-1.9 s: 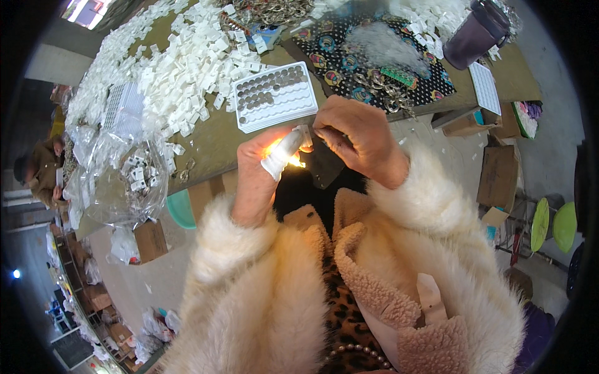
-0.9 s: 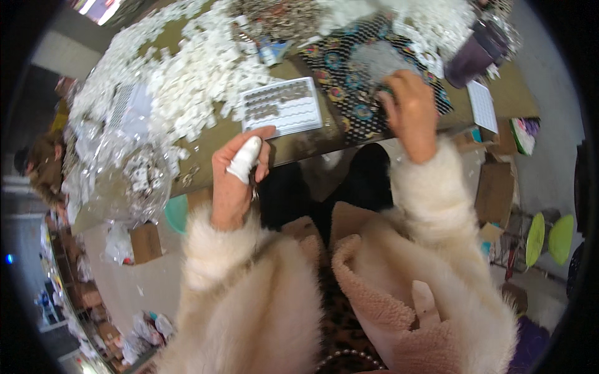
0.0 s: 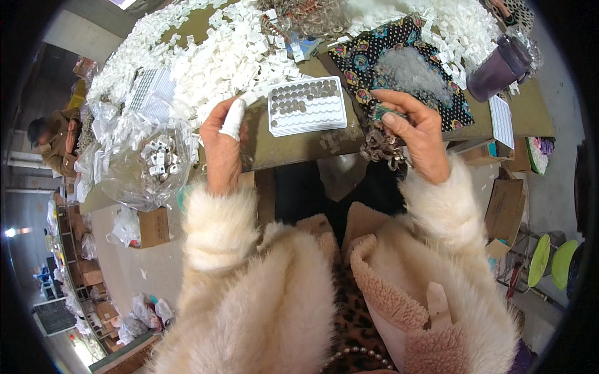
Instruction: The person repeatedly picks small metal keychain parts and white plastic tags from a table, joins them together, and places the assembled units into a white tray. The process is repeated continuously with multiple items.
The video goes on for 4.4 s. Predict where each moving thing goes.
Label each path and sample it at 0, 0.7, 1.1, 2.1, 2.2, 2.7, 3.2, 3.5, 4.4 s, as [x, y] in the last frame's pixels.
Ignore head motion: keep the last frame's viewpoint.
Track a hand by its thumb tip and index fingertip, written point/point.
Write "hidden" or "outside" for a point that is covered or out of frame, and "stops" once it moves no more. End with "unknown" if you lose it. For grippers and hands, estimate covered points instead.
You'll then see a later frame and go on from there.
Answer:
green circuit strip with bunch of metal keychain clasps: [384, 136] [354, 157] [346, 159] [355, 173] [355, 174] [335, 173] [375, 131] [403, 113] [412, 114]
white plastic keychain light casing: [249, 97] [331, 126] [319, 132] [331, 135] [331, 137] [316, 134] [294, 125] [315, 133] [315, 133]
left hand: [240, 105]/[244, 102] [327, 129]/[331, 124] [314, 121]/[330, 126] [328, 150]/[328, 146] [330, 153]/[329, 148] [319, 148]/[319, 139] [297, 131]/[304, 126] [312, 141]/[326, 133] [314, 137]/[322, 127]
right hand: [382, 115]/[375, 93] [352, 136]/[343, 126] [340, 145]/[341, 129] [346, 160]/[343, 145] [345, 161]/[343, 147] [333, 157]/[333, 146] [372, 117]/[382, 105] [408, 97]/[409, 88] [344, 149]/[349, 148]

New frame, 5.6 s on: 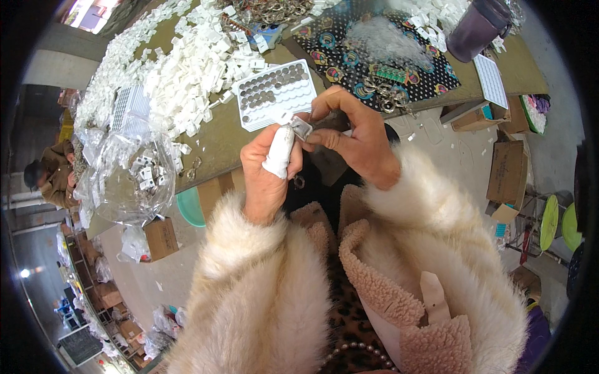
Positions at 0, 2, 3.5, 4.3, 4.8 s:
white plastic keychain light casing: [299, 126] [273, 111] [245, 124] [264, 134] [287, 125]
left hand: [290, 132]/[302, 116] [279, 129]/[288, 122] [250, 139]/[256, 126] [277, 142]/[271, 126] [286, 143]/[293, 140]
right hand: [308, 133]/[312, 120] [306, 85]/[299, 80] [252, 129]/[255, 125] [275, 132]/[272, 129] [282, 126]/[280, 118]

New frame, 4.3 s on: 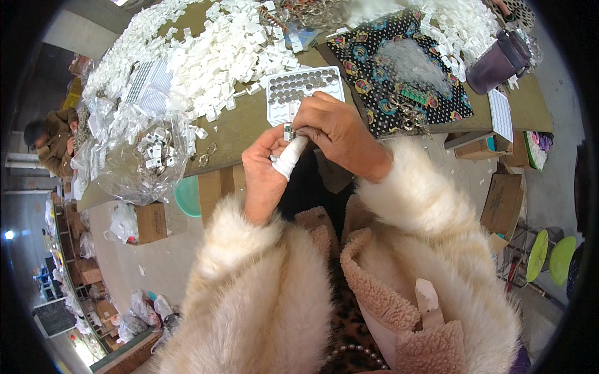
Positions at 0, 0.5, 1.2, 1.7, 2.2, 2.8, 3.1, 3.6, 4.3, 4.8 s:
green circuit strip with bunch of metal keychain clasps: [409, 106] [409, 106] [409, 106] [409, 106] [409, 106] [409, 106] [409, 106] [409, 106] [406, 102] [397, 117]
white plastic keychain light casing: hidden hidden hidden hidden hidden hidden hidden hidden [251, 159] [267, 147]
white plastic keychain light casing: [289, 131] [314, 126] [308, 141] [311, 136] [317, 139] [332, 132] [330, 137] [326, 142] hidden hidden
left hand: [301, 141]/[296, 125] [310, 143]/[315, 141] [296, 136]/[312, 135] [296, 136]/[312, 138] [301, 138]/[313, 141] [320, 131]/[335, 136] [318, 129]/[330, 149] [315, 131]/[327, 152] [239, 118]/[253, 127] [239, 95]/[238, 87]
right hand: [301, 130]/[300, 127] [312, 126]/[310, 118] [311, 151]/[308, 127] [344, 127]/[342, 117] [378, 93]/[378, 93] [343, 125]/[340, 117] [339, 131]/[337, 125] [335, 136]/[334, 133] [409, 100]/[413, 89] [397, 106]/[395, 90]

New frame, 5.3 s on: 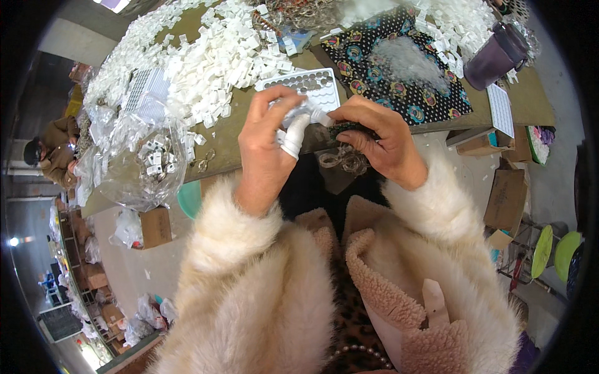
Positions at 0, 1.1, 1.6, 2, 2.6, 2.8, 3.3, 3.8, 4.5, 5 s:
green circuit strip with bunch of metal keychain clasps: [346, 148] [345, 168] [329, 163] [329, 165] [394, 105] [402, 100] stops
white plastic keychain light casing: [281, 138] [287, 147] [289, 156] [295, 158] [287, 153] [285, 152] [280, 150] [280, 149] [280, 147] [285, 150]
white plastic keychain light casing: [316, 114] [322, 135] [317, 132] [320, 133] [304, 125] [310, 123] [301, 130] [302, 131] [303, 128] [308, 133]
left hand: [303, 113]/[302, 98] [321, 147]/[319, 142] [318, 145]/[316, 137] [321, 144]/[319, 137] [294, 130]/[312, 131] [309, 133]/[312, 127] [302, 130]/[309, 127] [307, 134]/[309, 121] [300, 127]/[308, 126] [312, 135]/[315, 134]
right hand: [340, 137]/[334, 115] [333, 157]/[331, 142] [324, 153]/[332, 143] [333, 151]/[336, 144] [396, 79]/[398, 67] [341, 120]/[345, 104] [328, 143]/[331, 139] [334, 146]/[338, 145] [327, 142]/[334, 137] [332, 143]/[335, 140]

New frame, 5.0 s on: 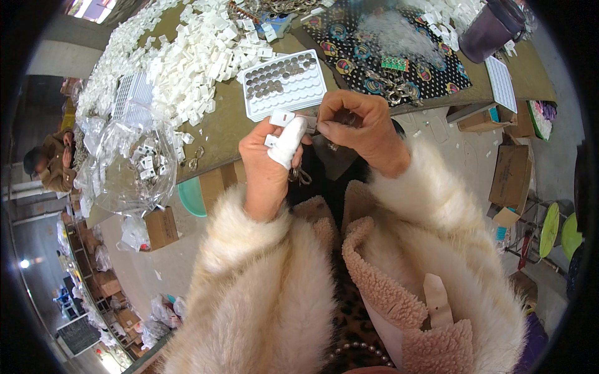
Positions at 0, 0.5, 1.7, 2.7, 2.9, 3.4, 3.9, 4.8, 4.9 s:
white plastic keychain light casing: [271, 141] [266, 142] [245, 154] [248, 144] [254, 142] [251, 147] [255, 145] [264, 142] [271, 143]
white plastic keychain light casing: [294, 121] [294, 119] [260, 122] [262, 105] [271, 106] [272, 120] [256, 110] [287, 109] [294, 112]
left hand: [298, 122]/[302, 121] [285, 118]/[299, 111] [265, 133]/[274, 125] [268, 121]/[277, 119] [277, 122]/[284, 118] [271, 126]/[280, 126] [261, 123]/[270, 115] [288, 127]/[292, 127] [295, 126]/[303, 127]
right hand: [320, 128]/[322, 125] [310, 124]/[312, 116] [283, 86]/[277, 81] [289, 91]/[283, 85] [284, 113]/[278, 103] [280, 118]/[273, 113] [278, 90]/[276, 86] [298, 102]/[295, 95] [296, 107]/[294, 102]

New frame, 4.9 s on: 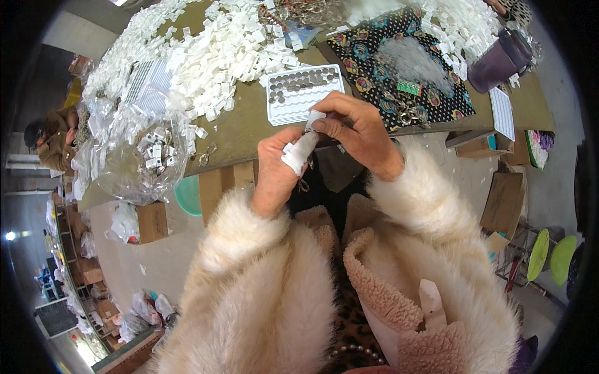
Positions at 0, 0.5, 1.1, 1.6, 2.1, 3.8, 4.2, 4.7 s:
white plastic keychain light casing: [314, 121] [325, 134] [333, 151] [313, 142] [316, 142] [332, 141] [284, 131] hidden
left hand: [313, 135]/[319, 136] [316, 139]/[329, 145] [323, 144]/[335, 154] [302, 137]/[313, 143] [307, 137]/[318, 147] [322, 130]/[336, 152] [281, 127]/[281, 130] [154, 141]/[141, 124]
right hand: [318, 117]/[317, 112] [326, 134]/[325, 123] [331, 161]/[335, 139] [372, 106]/[371, 98] [380, 99]/[379, 93] [353, 146]/[351, 135] [364, 134]/[363, 127] [431, 80]/[431, 75]

